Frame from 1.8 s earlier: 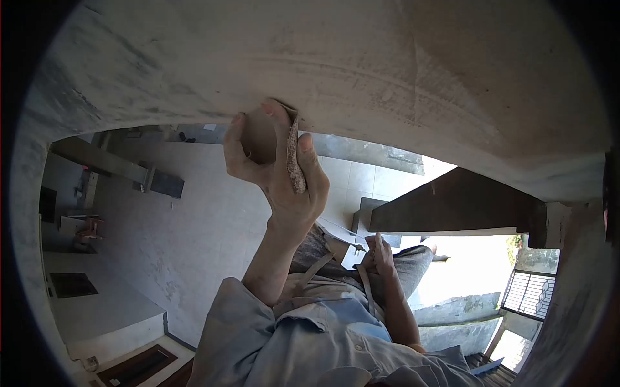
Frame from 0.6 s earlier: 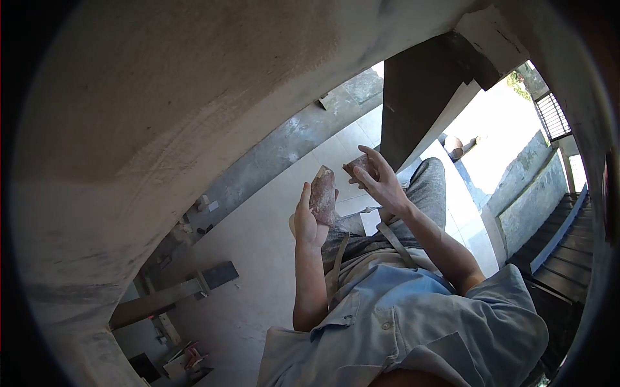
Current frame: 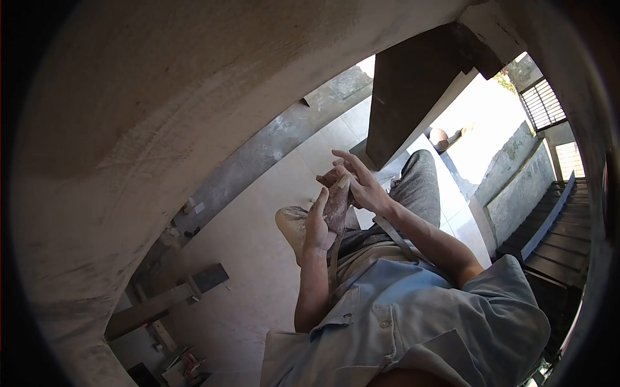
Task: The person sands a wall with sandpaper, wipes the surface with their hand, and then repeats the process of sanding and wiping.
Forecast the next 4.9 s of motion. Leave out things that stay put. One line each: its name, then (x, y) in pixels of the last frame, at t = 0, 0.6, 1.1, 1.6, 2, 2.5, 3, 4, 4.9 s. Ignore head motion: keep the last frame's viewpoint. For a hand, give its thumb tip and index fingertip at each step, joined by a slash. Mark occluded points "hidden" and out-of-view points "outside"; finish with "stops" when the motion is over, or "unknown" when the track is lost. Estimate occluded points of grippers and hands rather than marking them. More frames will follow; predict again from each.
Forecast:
folded brown sandpaper sheet: (337, 203) (327, 200) (350, 181) (339, 176) (344, 187) (366, 169) (361, 186) stops
worn reddish-brown sandpaper piece: (328, 178) (307, 190) (303, 199) (319, 188) (326, 188) (350, 198) hidden hidden (348, 201)
left hand: (321, 189)/(339, 181) (308, 189)/(324, 184) (304, 191)/(304, 178) (318, 185)/(314, 164) (322, 187)/(328, 173) (369, 213)/(352, 195) (361, 211)/(356, 205) (361, 209)/(357, 206) (364, 215)/(353, 205)
right hand: (343, 169)/(334, 155) (332, 199)/(334, 182) (352, 170)/(347, 162) (344, 185)/(334, 173) (347, 192)/(339, 185) (364, 176)/(367, 166) (361, 192)/(362, 184) stops

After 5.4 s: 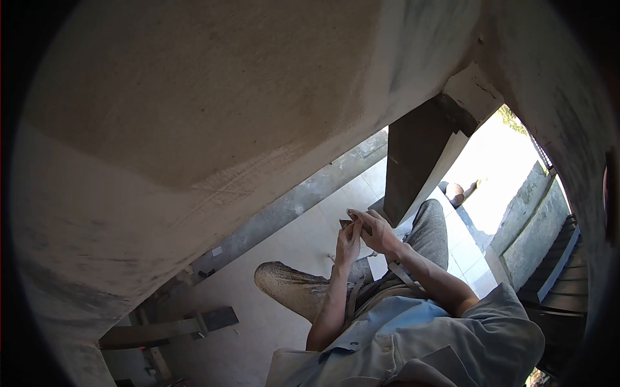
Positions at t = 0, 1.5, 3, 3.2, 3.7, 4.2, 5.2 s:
folded brown sandpaper sheet: (362, 223) (354, 240) (322, 188) (300, 202) (312, 196) (309, 197) (332, 179)
worn reddish-brown sandpaper piece: (347, 225) (329, 233) (311, 244) (314, 244) (315, 243) (325, 241) (309, 241)
left hand: (360, 221)/(365, 226) (345, 237)/(346, 233) (318, 244)/(324, 241) (320, 244)/(327, 243) (323, 242)/(329, 241) (333, 238)/(338, 236) (313, 237)/(318, 237)
right hand: (362, 228)/(353, 211) (350, 226)/(349, 225) (313, 155)/(312, 170) (288, 174)/(297, 177) (300, 168)/(298, 184) (299, 169)/(312, 180) (324, 152)/(337, 171)

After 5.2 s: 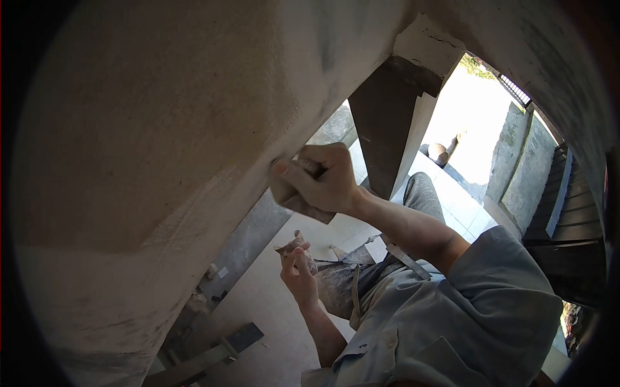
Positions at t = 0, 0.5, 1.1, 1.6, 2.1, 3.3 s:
folded brown sandpaper sheet: (294, 192) (296, 184) (318, 161) (303, 180) (340, 126) (242, 258)
worn reddish-brown sandpaper piece: (296, 253) (296, 256) (300, 252) (308, 245) (307, 254) (298, 272)
left hand: (298, 249)/(305, 246) (296, 252)/(304, 248) (307, 252)/(312, 248) (319, 247)/(321, 244) (315, 251)/(321, 250) (312, 273)/(313, 269)
right hand: (275, 167)/(298, 181) (281, 152)/(283, 166) (310, 123)/(305, 154) (291, 153)/(308, 160) (339, 87)/(330, 127) (218, 230)/(244, 249)

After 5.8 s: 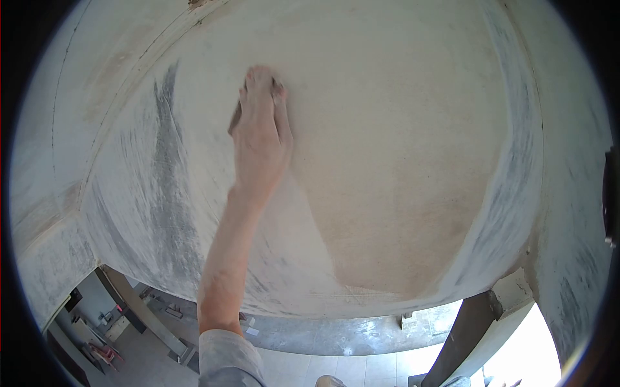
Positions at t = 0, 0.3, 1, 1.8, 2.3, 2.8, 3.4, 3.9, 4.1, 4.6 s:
worn reddish-brown sandpaper piece: (242, 109) (231, 62) (234, 105) (224, 106) (244, 156) (253, 171) (244, 129) (241, 111) (242, 121) (242, 109)
left hand: (277, 92)/(274, 75) (246, 62)/(238, 50) (275, 95)/(260, 67) (264, 95)/(249, 77) (281, 146)/(271, 124) (291, 155)/(277, 136) (286, 124)/(272, 102) (284, 104)/(271, 80) (286, 110)/(271, 87) (286, 99)/(269, 78)

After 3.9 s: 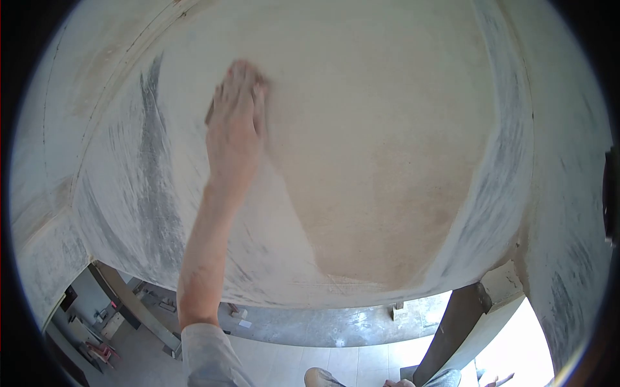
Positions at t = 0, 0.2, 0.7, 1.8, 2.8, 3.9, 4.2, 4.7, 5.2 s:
worn reddish-brown sandpaper piece: (219, 99) (220, 108) (220, 96) (239, 71) (226, 20) (228, 123) (218, 86) (216, 106) (223, 147)
left hand: (261, 91)/(248, 67) (263, 96)/(249, 75) (263, 85)/(247, 66) (282, 58)/(278, 38) (259, 15)/(253, 6) (269, 122)/(259, 99) (231, 85)/(218, 66) (240, 104)/(228, 83) (262, 144)/(248, 118)

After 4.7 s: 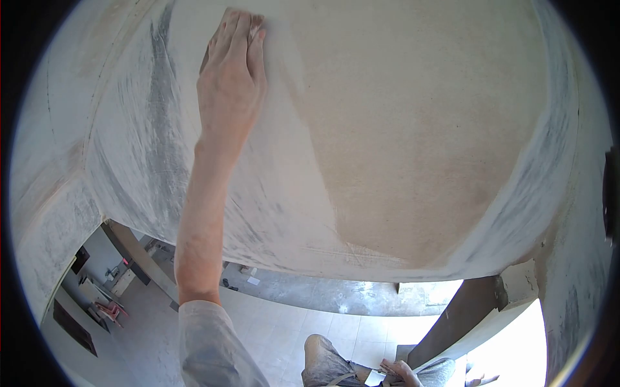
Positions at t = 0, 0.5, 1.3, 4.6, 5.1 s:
worn reddish-brown sandpaper piece: (232, 41) (238, 85) (272, 58) hidden hidden
left hand: (262, 39)/(248, 17) (286, 82)/(271, 53) (310, 73)/(298, 41) unknown

